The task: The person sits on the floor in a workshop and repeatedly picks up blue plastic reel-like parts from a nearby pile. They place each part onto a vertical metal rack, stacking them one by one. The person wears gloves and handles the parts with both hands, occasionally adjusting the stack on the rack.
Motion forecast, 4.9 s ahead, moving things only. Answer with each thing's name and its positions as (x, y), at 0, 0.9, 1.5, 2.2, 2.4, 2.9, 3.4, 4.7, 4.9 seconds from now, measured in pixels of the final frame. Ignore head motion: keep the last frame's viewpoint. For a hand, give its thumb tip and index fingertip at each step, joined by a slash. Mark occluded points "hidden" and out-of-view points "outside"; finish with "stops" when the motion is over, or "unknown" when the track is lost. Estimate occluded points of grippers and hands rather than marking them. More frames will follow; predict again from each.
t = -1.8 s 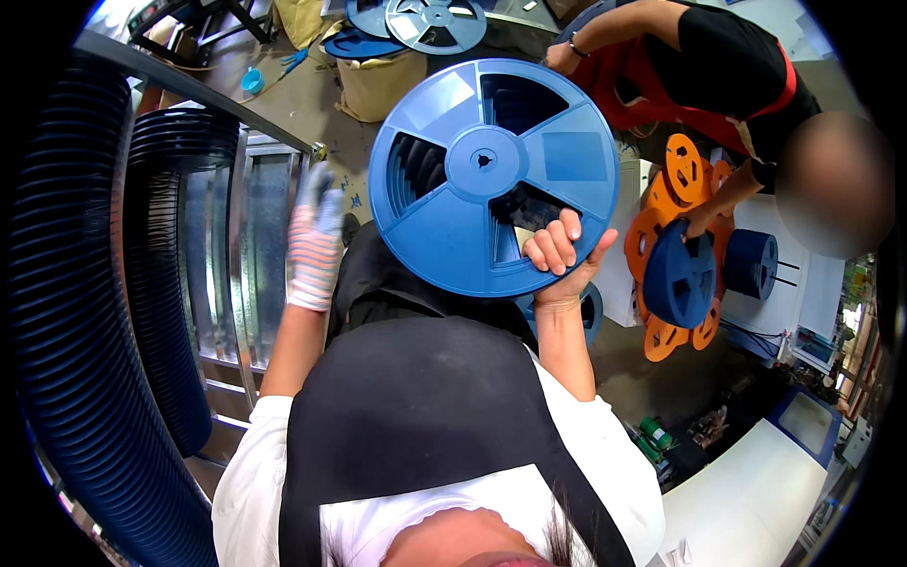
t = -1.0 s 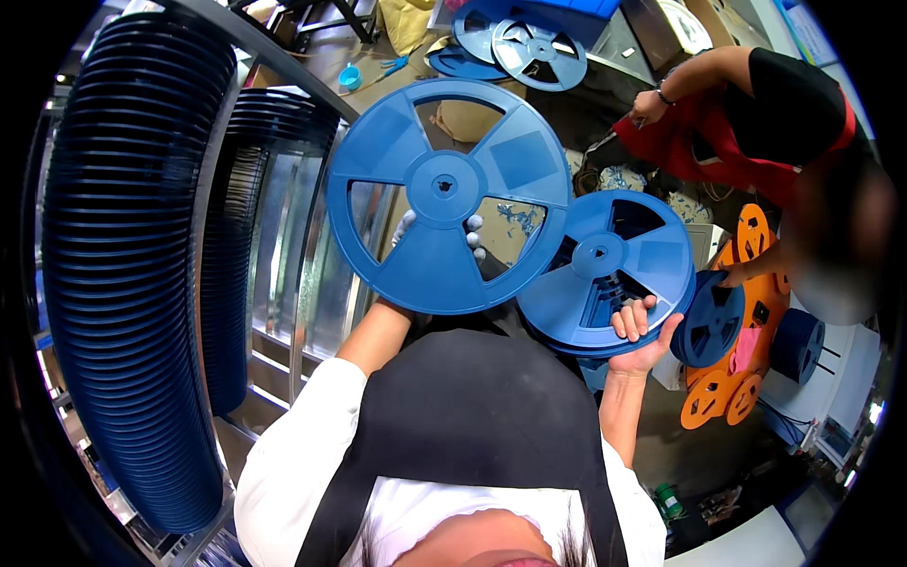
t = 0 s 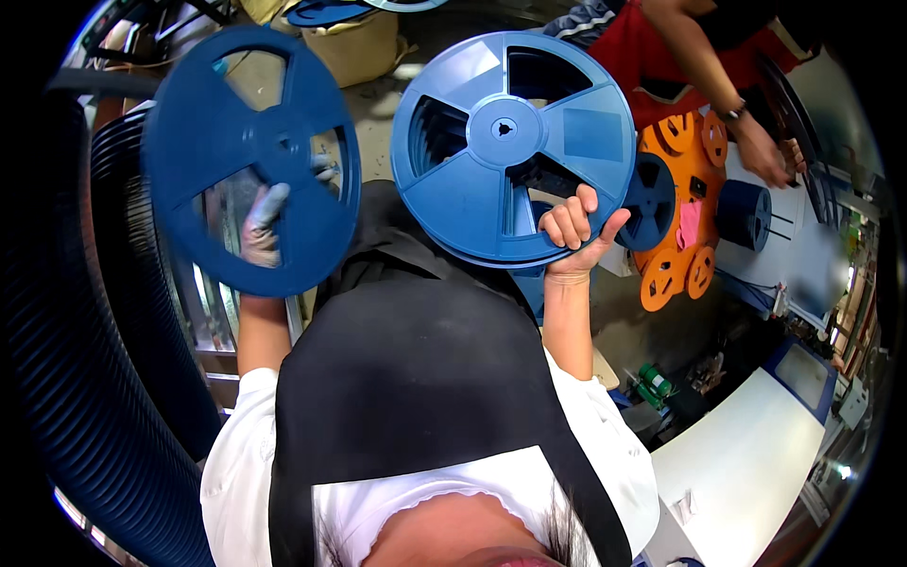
stack of blue plastic reels: (512, 146) (511, 162) (520, 157) (503, 131) (479, 115) (438, 97) (502, 174) (437, 158) (436, 163)
blue plastic reels: (255, 159) (283, 159) (257, 168) (240, 177) (311, 155) (319, 155) (281, 176) (199, 266) (165, 222)
left hand: (280, 180)/(304, 149) (289, 187)/(354, 153) (247, 204)/(302, 161) (280, 189)/(302, 165) (353, 170)/(362, 158) (353, 169)/(390, 155) (289, 197)/(350, 168) (242, 259)/(234, 244) (203, 216)/(195, 209)
right hand: (634, 214)/(593, 209) (582, 171)/(546, 162) (627, 218)/(595, 193) (630, 195)/(589, 168) (566, 170)/(518, 148) (450, 186)/(439, 159) (558, 157)/(527, 150) (467, 137)/(454, 145) (466, 146)/(453, 154)

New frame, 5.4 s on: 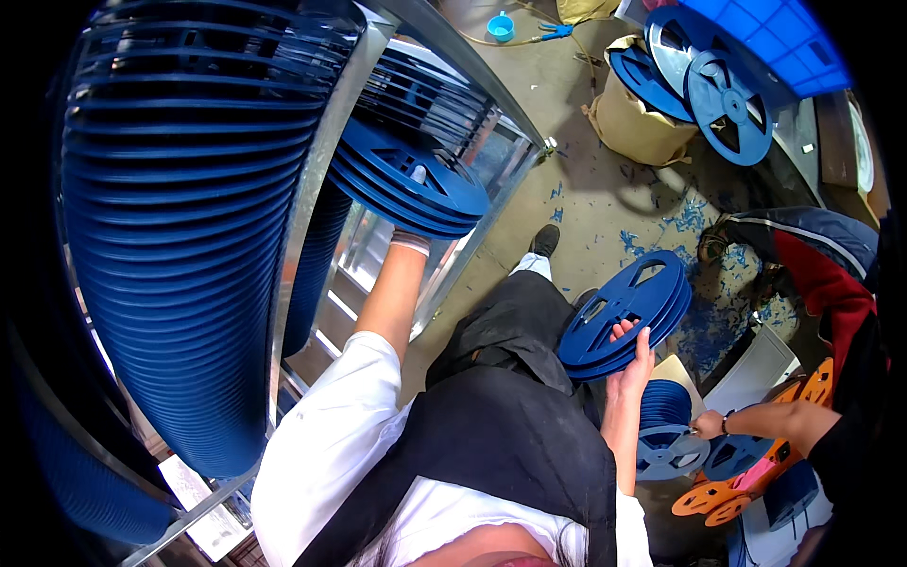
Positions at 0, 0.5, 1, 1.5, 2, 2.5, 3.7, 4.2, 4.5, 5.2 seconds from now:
stack of blue plastic reels: (625, 313) (626, 306) (628, 314) (629, 319) (671, 303) (680, 322) (619, 332) (612, 326) (613, 328) (619, 335)
blue plastic reels: (404, 177) (426, 183) (420, 161) (417, 142) (405, 145) stops
left hand: (420, 170)/(423, 156) (442, 171)/(454, 152) (423, 155)/(426, 137) (397, 131)/(418, 111) (404, 172)/(425, 163) (490, 248)/(498, 238) (330, 137)/(303, 131) (314, 99)/(297, 109) (322, 92)/(301, 100) (364, 120)/(325, 118)
right hand: (648, 327)/(637, 320) (646, 321)/(635, 315) (649, 329)/(636, 322) (648, 335)/(638, 329) (712, 379)/(697, 349) (729, 417)/(720, 388) (652, 366)/(638, 349) (645, 359)/(631, 342) (646, 357)/(632, 342) (652, 364)/(639, 348)

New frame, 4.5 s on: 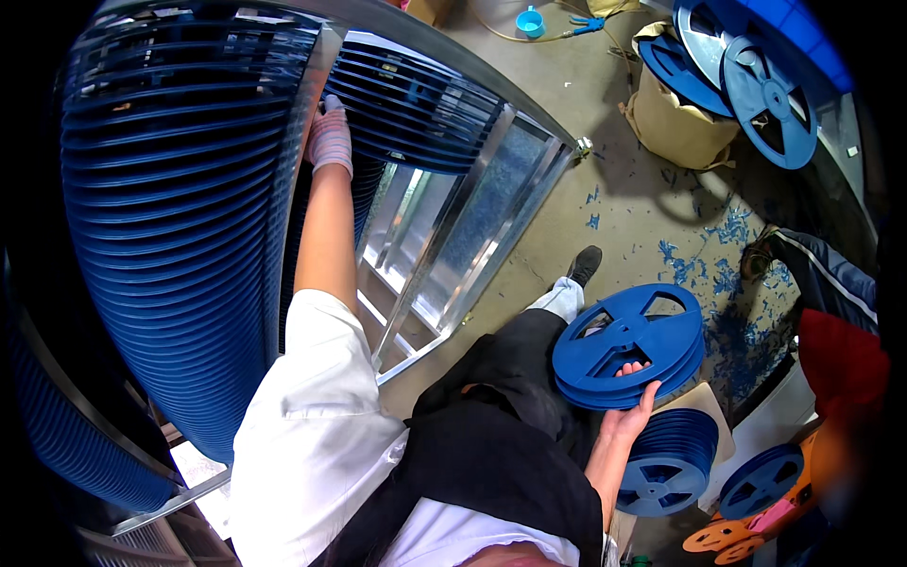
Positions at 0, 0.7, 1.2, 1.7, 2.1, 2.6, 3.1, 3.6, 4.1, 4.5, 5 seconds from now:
stack of blue plastic reels: (628, 346) (634, 354) (639, 357) (647, 365) (629, 354) (622, 338) (635, 346) (659, 341) (672, 345) (643, 412) (673, 425)
blue plastic reel: hidden hidden hidden hidden hidden hidden hidden hidden hidden (633, 326) (538, 303)
left hand: (331, 97)/(314, 105) (365, 123)/(329, 122) (380, 163)/(367, 163) (368, 150)/(387, 137) (432, 128)/(413, 104) (430, 134)/(413, 110) (375, 141)/(392, 133) (460, 273)/(478, 265) (472, 258)/(473, 229) (609, 330)/(638, 299) (492, 314)/(580, 318)
right hand: (661, 382)/(648, 363) (666, 390)/(655, 371) (672, 397)/(659, 377) (675, 401)/(663, 383) (665, 383)/(650, 369) (655, 369)/(641, 356) (676, 406)/(661, 381) (699, 456)/(691, 424) (697, 465)/(691, 430) (612, 442)/(611, 393) (695, 492)/(694, 434)

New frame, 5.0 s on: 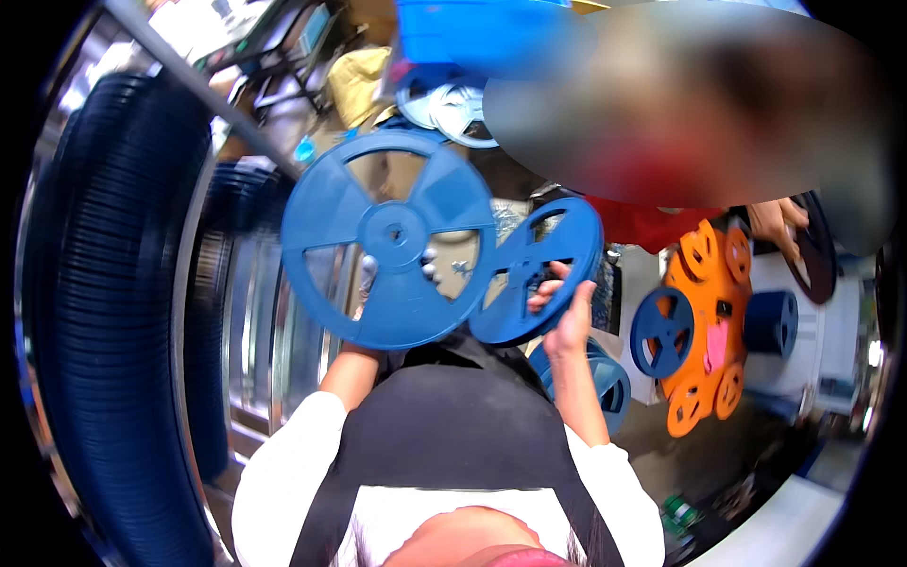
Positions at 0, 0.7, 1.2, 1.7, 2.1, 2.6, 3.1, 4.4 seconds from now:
stack of blue plastic reels: (536, 271) (552, 237) (543, 225) (458, 234) (443, 236) (424, 233) (424, 235) (441, 249)
blue plastic reel: (390, 238) (359, 252) (331, 262) (452, 248) (435, 248) (414, 245) (417, 245) (434, 260)
left hand: (365, 258)/(420, 240) (328, 273)/(381, 243) (317, 278)/(360, 256) (420, 260)/(464, 252) (440, 285)/(473, 264) (425, 286)/(447, 263) (422, 279)/(450, 260) (438, 298)/(454, 275)
right hand: (596, 281)/(556, 266) (631, 286)/(610, 269) (629, 279)/(604, 260) (594, 257)/(560, 248) (542, 253)/(559, 234) (506, 227)/(505, 234) (507, 247)/(505, 256) (519, 249)/(514, 249)

